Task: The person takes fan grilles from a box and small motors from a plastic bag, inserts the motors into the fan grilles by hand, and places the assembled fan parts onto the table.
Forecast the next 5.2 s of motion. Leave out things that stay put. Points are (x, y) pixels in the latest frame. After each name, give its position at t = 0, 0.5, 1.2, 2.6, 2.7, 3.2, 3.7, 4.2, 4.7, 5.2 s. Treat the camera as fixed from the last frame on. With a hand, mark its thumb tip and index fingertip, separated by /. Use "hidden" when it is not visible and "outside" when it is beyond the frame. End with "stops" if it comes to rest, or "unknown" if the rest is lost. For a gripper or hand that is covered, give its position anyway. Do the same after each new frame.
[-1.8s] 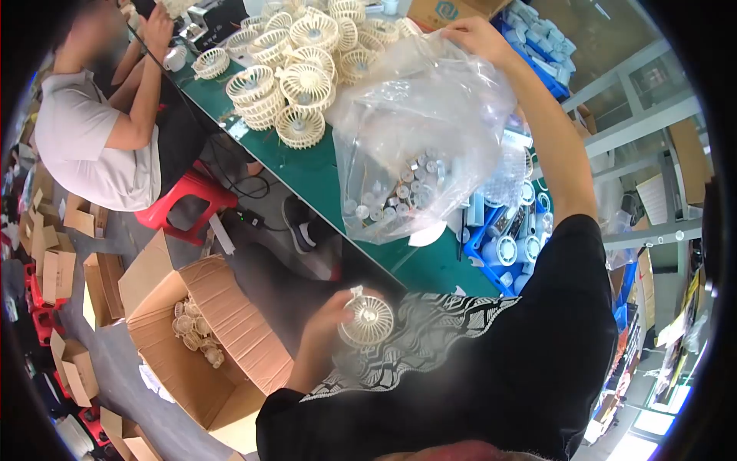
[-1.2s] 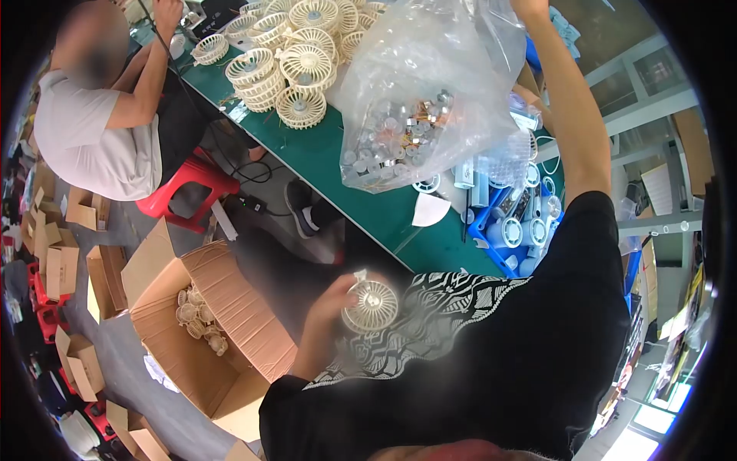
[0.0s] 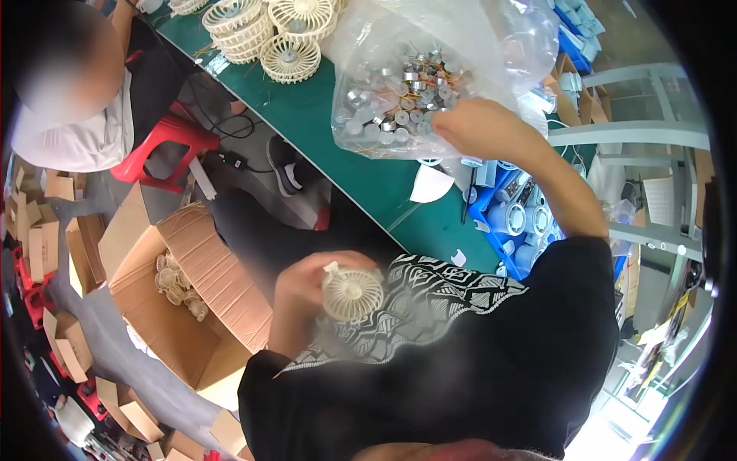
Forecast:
cream round fan grille: (352, 295) (358, 298) (354, 276) (427, 224) stops
cream round fan grille: hidden hidden hidden (344, 253) (343, 253) (346, 263) (345, 267) (350, 265) (349, 262) (348, 269)
cream round fan grille: hidden hidden hidden (349, 285) (348, 286) (350, 293) (351, 296) (354, 296) stops
small silver motor with wires: hidden (440, 93) (359, 280) (437, 221) (437, 221) (437, 221) hidden hidden hidden hidden
small silver motor with wires: hidden hidden hidden hidden hidden (457, 76) (349, 274) hidden hidden hidden
left hand: (324, 304)/(362, 266) (335, 329)/(366, 272) (358, 308)/(352, 250) (303, 231)/(341, 234) (301, 233)/(338, 232) (289, 254)/(350, 230) (307, 244)/(352, 237) (321, 234)/(360, 241) stops
right hand: (447, 131)/(450, 129) (430, 101)/(428, 81) (361, 294)/(363, 274) (447, 94)/(445, 80) (443, 100)/(440, 88) (456, 85)/(446, 63) (351, 278)/(333, 269) (356, 271)/(336, 269) (361, 268)/(340, 264) (364, 276)/(342, 272)

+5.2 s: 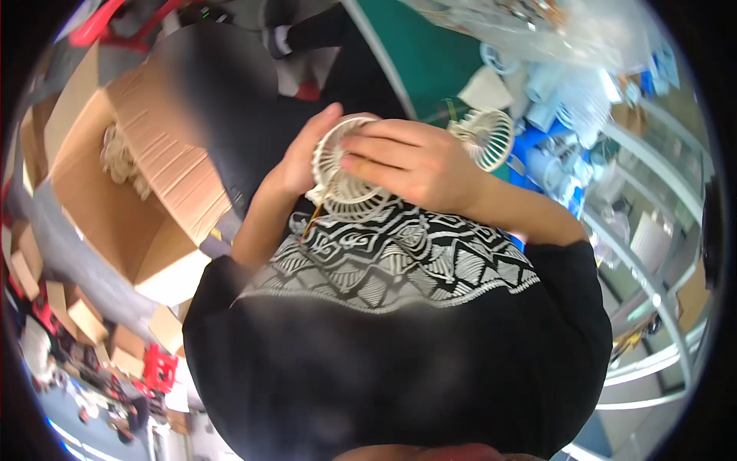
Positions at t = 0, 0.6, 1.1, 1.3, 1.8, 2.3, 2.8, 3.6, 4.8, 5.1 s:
cream round fan grille: (349, 159) (491, 144) (493, 143) (493, 143) (493, 143) (493, 143) (493, 143) (493, 143) hidden hidden
cream round fan grille: (356, 204) (342, 175) (325, 200) (324, 191) (328, 188) (341, 179) (344, 177) (333, 177) (509, 157) (513, 147)
cream round fan grille: hidden hidden hidden hidden hidden (303, 176) (307, 182) hidden (260, 459) outside
small silver motor with wires: hidden hidden hidden hidden (573, 57) (341, 181) (349, 178) hidden (524, 163) hidden
left hand: (324, 101)/(379, 123) (311, 199)/(361, 140) (343, 204)/(358, 176) (330, 160)/(330, 153) (283, 187)/(329, 149) (315, 208)/(325, 158) (327, 208)/(329, 163) (340, 209)/(335, 169) (259, 458)/outside outside
right hand: (378, 176)/(349, 162) (499, 154)/(502, 141) outside outside (581, 84)/(549, 22) (347, 197)/(340, 170) (354, 193)/(354, 171) (339, 188)/(338, 172) (518, 179)/(529, 167) (555, 219)/(567, 184)

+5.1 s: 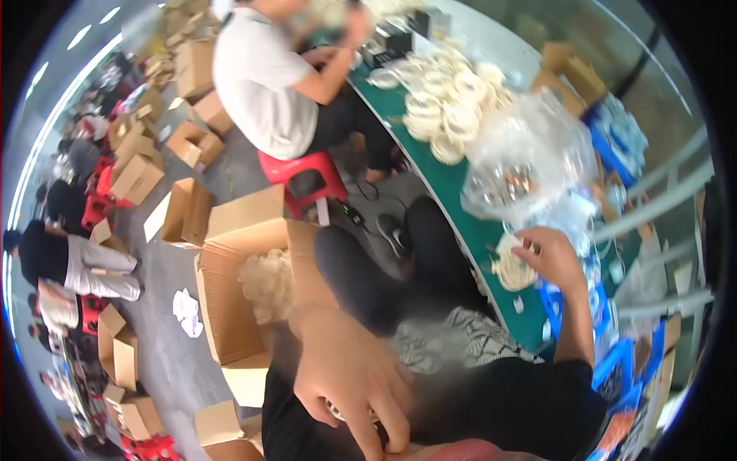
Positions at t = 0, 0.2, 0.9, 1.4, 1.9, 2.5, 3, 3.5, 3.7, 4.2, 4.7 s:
cream round fan grille: (351, 411) (330, 364) (348, 281) (371, 286) (372, 283) (373, 283) (374, 285) (340, 270) (247, 358) hidden hidden
left hand: (352, 432)/(375, 452) (331, 384)/(350, 399) (330, 269)/(338, 259) (355, 273)/(361, 265) (356, 268)/(361, 262) (358, 269)/(362, 263) (362, 270)/(364, 264) (336, 267)/(354, 240) unknown
right hand: (519, 253)/(520, 242) (477, 337)/(449, 357) (450, 388)/(423, 392) (472, 342)/(455, 349) (471, 327)/(454, 337) (476, 316)/(455, 329) (518, 258)/(498, 264) unknown

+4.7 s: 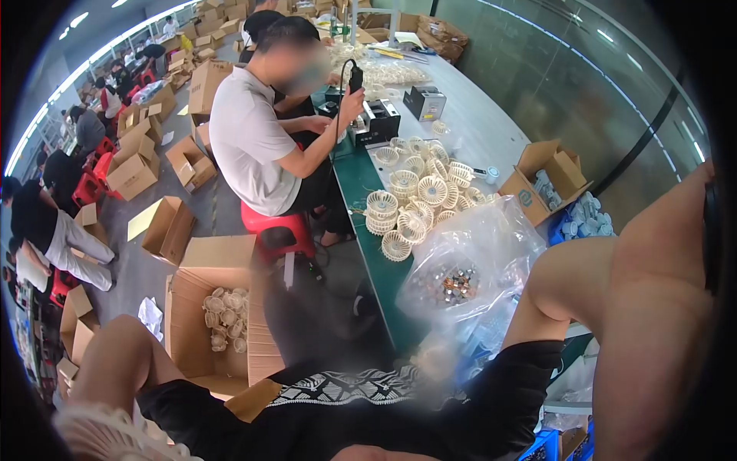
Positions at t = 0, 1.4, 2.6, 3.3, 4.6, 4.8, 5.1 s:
cream round fan grille: (109, 436) (104, 429) (325, 354) (335, 345) (346, 341) stops
right hand: (688, 285)/(699, 259) (688, 275)/(692, 240) (473, 256)/(468, 253) (461, 273)/(463, 266) (348, 351)/(349, 338) stops

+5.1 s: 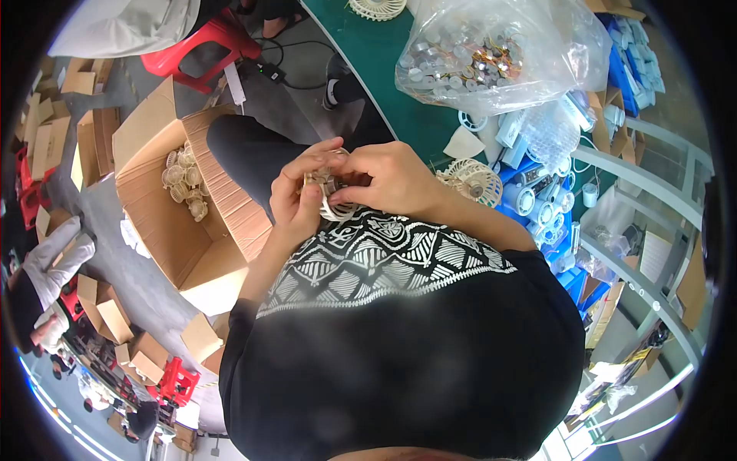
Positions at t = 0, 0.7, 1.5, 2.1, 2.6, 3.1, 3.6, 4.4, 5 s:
cream round fan grille: (335, 188) (497, 209) (456, 169) outside outside outside hidden hidden hidden
small silver motor with wires: (332, 188) (499, 210) (458, 170) hidden hidden hidden hidden hidden hidden
left hand: (313, 186)/(323, 157) (451, 214)/(469, 144) (443, 206)/(429, 116) outside outside outside (247, 179)/(250, 179) (206, 212)/(206, 218) (207, 206)/(203, 218)
right hand: (338, 202)/(339, 176) (487, 216)/(502, 203) (500, 231)/(532, 205) (418, 167)/(418, 172) (412, 159)/(421, 167) (413, 158)/(420, 166) (384, 167)/(407, 178) (220, 123)/(228, 117) (233, 116)/(234, 113)

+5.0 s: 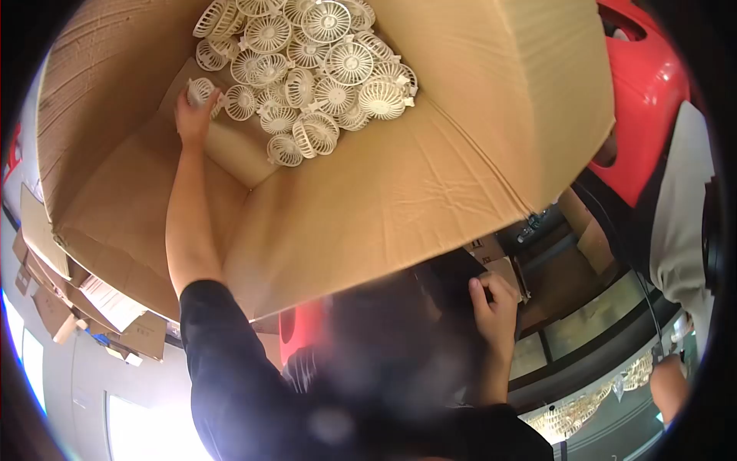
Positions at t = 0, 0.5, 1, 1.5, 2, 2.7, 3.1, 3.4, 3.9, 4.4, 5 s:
cream round fan grille: (203, 92) (184, 146) (199, 148) (205, 151) (210, 128) (235, 106) (217, 126) (227, 107) (238, 104) (231, 103) (225, 132)
left hand: (211, 89)/(185, 87) (173, 140)/(175, 133) (193, 142)/(206, 132) (192, 150)/(191, 142) (205, 135)/(199, 131) (231, 100)/(223, 87) (208, 120)/(208, 117) (222, 109)/(205, 100) (250, 107)/(227, 82) (238, 117)/(232, 87) (239, 137)/(207, 112)
right hand: (472, 281)/(479, 288) (466, 291)/(472, 293) stops

